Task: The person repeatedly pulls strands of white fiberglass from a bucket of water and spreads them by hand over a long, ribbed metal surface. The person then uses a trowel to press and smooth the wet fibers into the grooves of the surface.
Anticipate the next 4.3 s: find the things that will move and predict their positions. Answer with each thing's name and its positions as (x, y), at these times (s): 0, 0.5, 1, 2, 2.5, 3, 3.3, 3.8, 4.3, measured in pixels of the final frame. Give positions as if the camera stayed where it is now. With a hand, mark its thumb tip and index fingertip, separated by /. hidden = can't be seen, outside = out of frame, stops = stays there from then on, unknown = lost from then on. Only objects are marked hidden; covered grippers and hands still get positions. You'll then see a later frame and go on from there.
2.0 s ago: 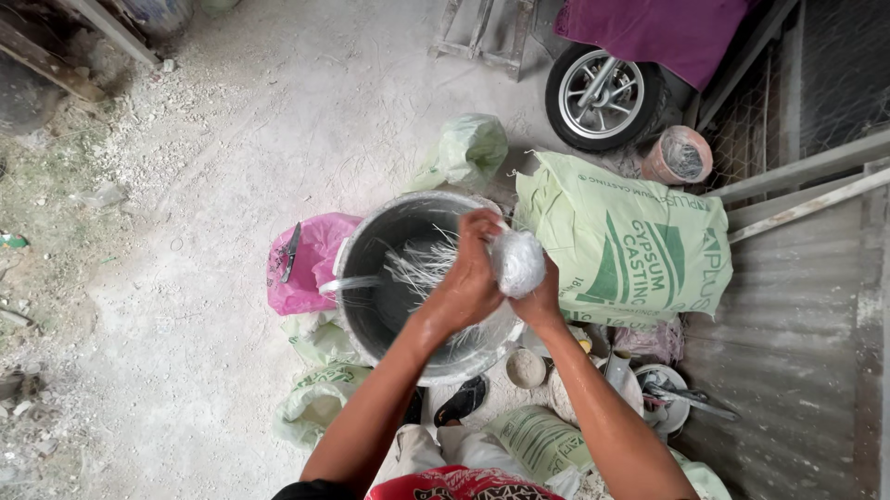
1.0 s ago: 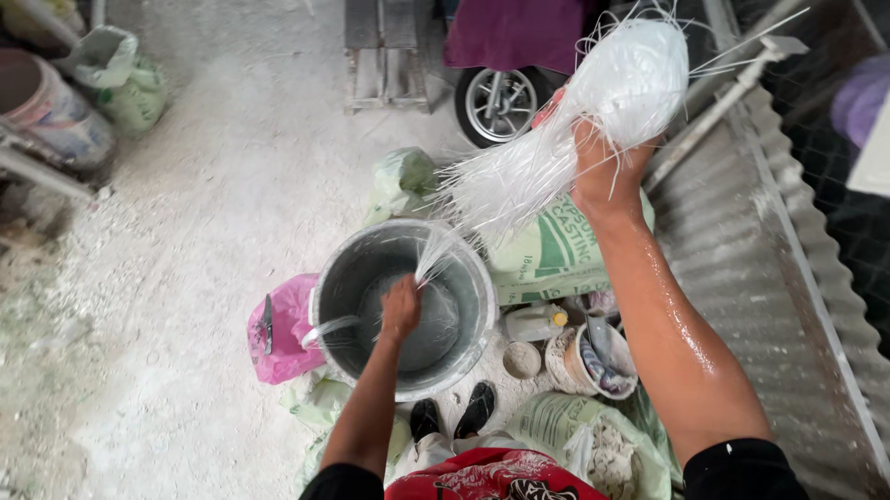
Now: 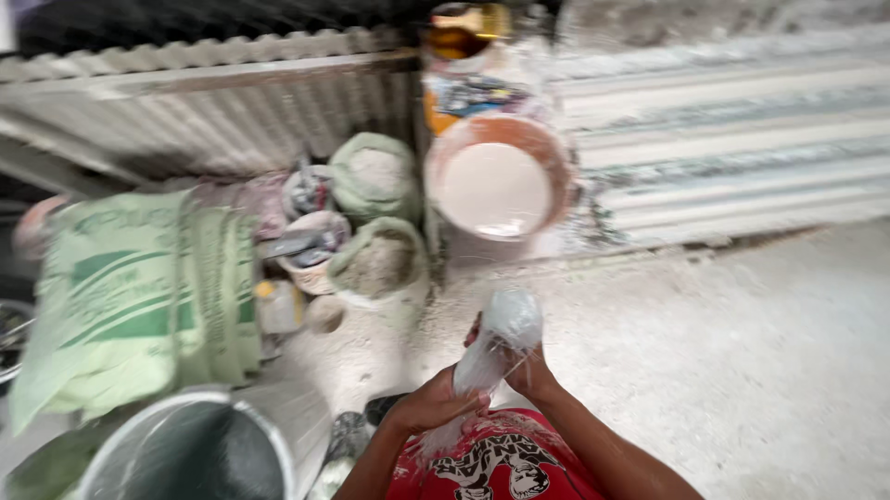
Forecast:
bundle of white fiberglass strands: (498, 340) (773, 316) outside outside (808, 128) outside outside outside outside
left hand: (489, 394)/(491, 372) (672, 327)/(662, 323) (643, 140)/(636, 141) (569, 185)/(563, 191) (710, 161)/(703, 162) (699, 160)/(686, 149) (694, 181)/(692, 186) (797, 172)/(797, 172) (822, 168)/(802, 154)
right hand: (486, 335)/(483, 312) (790, 296)/(786, 287) outside outside (822, 112)/(816, 96) outside outside outside outside

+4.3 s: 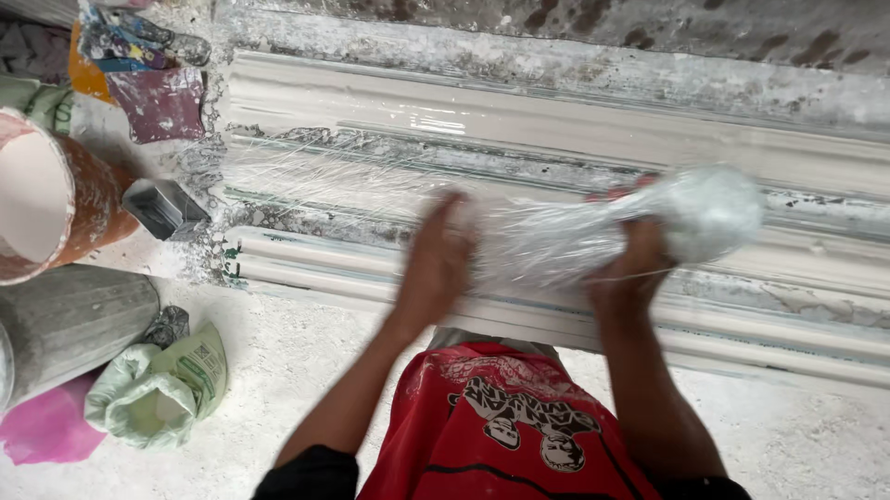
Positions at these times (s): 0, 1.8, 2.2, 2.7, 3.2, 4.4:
bundle of white fiberglass strands: (633, 225) (843, 280) outside outside outside outside
left hand: (457, 239)/(455, 211) (659, 281)/(650, 254) (607, 250)/(596, 234) (649, 241)/(647, 242) (755, 290)/(748, 290) (864, 271)/(841, 277)
right hand: (698, 195)/(708, 173) outside outside outside outside outside

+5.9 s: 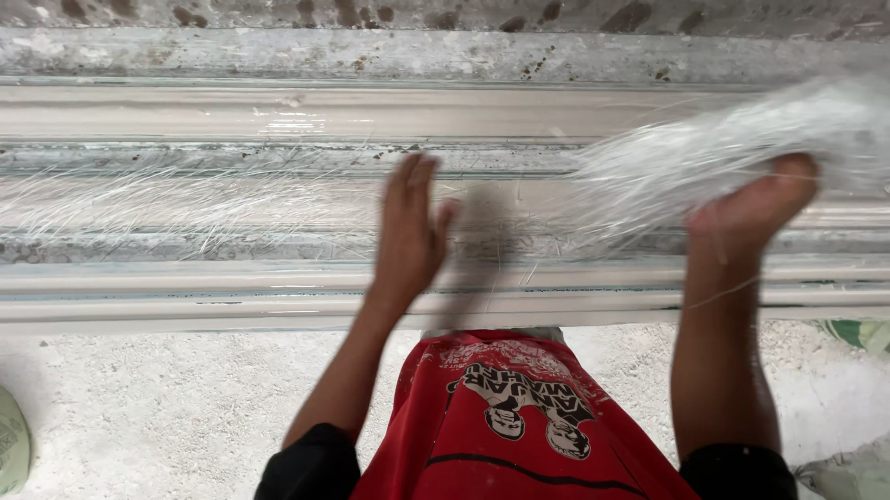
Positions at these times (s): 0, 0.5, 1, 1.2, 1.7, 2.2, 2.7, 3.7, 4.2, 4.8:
bundle of white fiberglass strands: (751, 146) (795, 140) (679, 195) (782, 161) (826, 161) (854, 167) (839, 171) outside outside outside
left hand: (450, 209)/(430, 167) (479, 211)/(471, 216) (570, 238)/(572, 214) (540, 216)/(543, 221) (502, 238)/(504, 220) (510, 214)/(506, 198) (646, 219)/(640, 216) (618, 222)/(588, 204) (553, 222)/(550, 222) (582, 207)/(575, 200)
right hand: (795, 145)/(780, 173) outside/(877, 152) (715, 177)/(703, 152) outside/(878, 102) (864, 137)/(847, 126) outside/(877, 132) outside outside outside outside

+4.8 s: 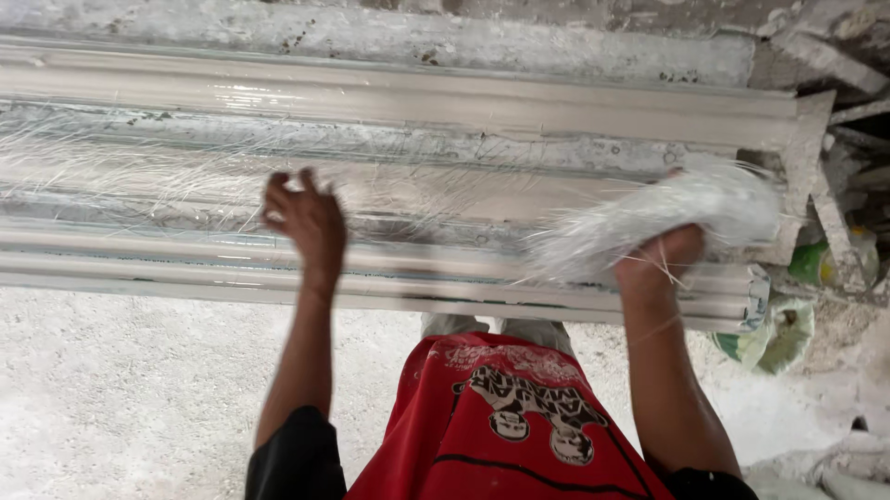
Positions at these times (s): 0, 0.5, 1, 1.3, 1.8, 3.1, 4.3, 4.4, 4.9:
bundle of white fiberglass strands: (661, 215) (867, 189) outside (819, 229) outside outside outside outside (714, 173)
left hand: (340, 182)/(322, 173) (506, 213)/(494, 201) (558, 222)/(556, 224) (638, 240)/(625, 217) (625, 219)/(605, 212) (784, 254)/(775, 226) (568, 201)/(564, 204) (521, 196)/(513, 202) (356, 183)/(356, 182)
right hand: (711, 188)/(687, 172) (871, 218)/outside outside outside/(852, 189) outside outside outside outside (787, 187)/(789, 132)

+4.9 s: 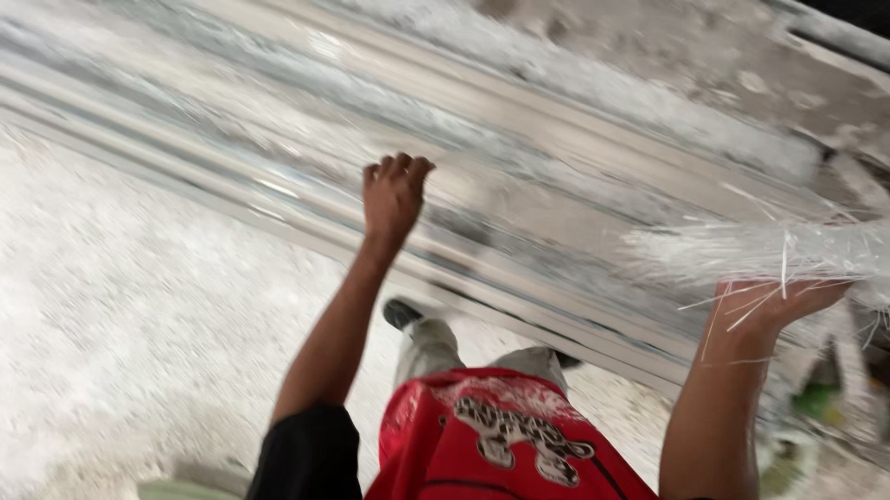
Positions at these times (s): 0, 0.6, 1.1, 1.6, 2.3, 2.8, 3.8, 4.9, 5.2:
bundle of white fiberglass strands: (772, 253) (492, 90) outside outside outside outside outside outside outside
left hand: (427, 162)/(426, 162) (225, 65)/(229, 66) outside outside outside outside outside outside outside
right hand: (846, 282)/(856, 234) (539, 58)/(525, 33) outside outside outside outside outside outside outside

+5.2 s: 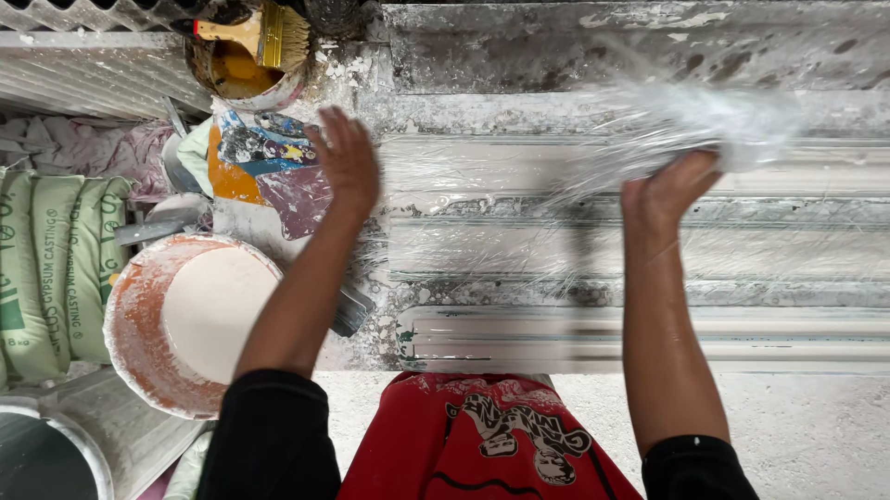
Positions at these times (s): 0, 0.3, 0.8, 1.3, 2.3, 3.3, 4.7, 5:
bundle of white fiberglass strands: (695, 132) (632, 138) (674, 162) (870, 109) outside outside outside outside
left hand: (375, 140)/(358, 118) (519, 194)/(532, 195) (571, 193)/(565, 183) (569, 172)/(546, 153) (552, 178)/(565, 175) (643, 185)/(636, 191) (753, 175)/(746, 164) outside/(874, 213)
right hand: (716, 143)/(711, 131) (682, 133)/(663, 122) (739, 157)/(726, 126) outside/(875, 83) outside outside outside outside

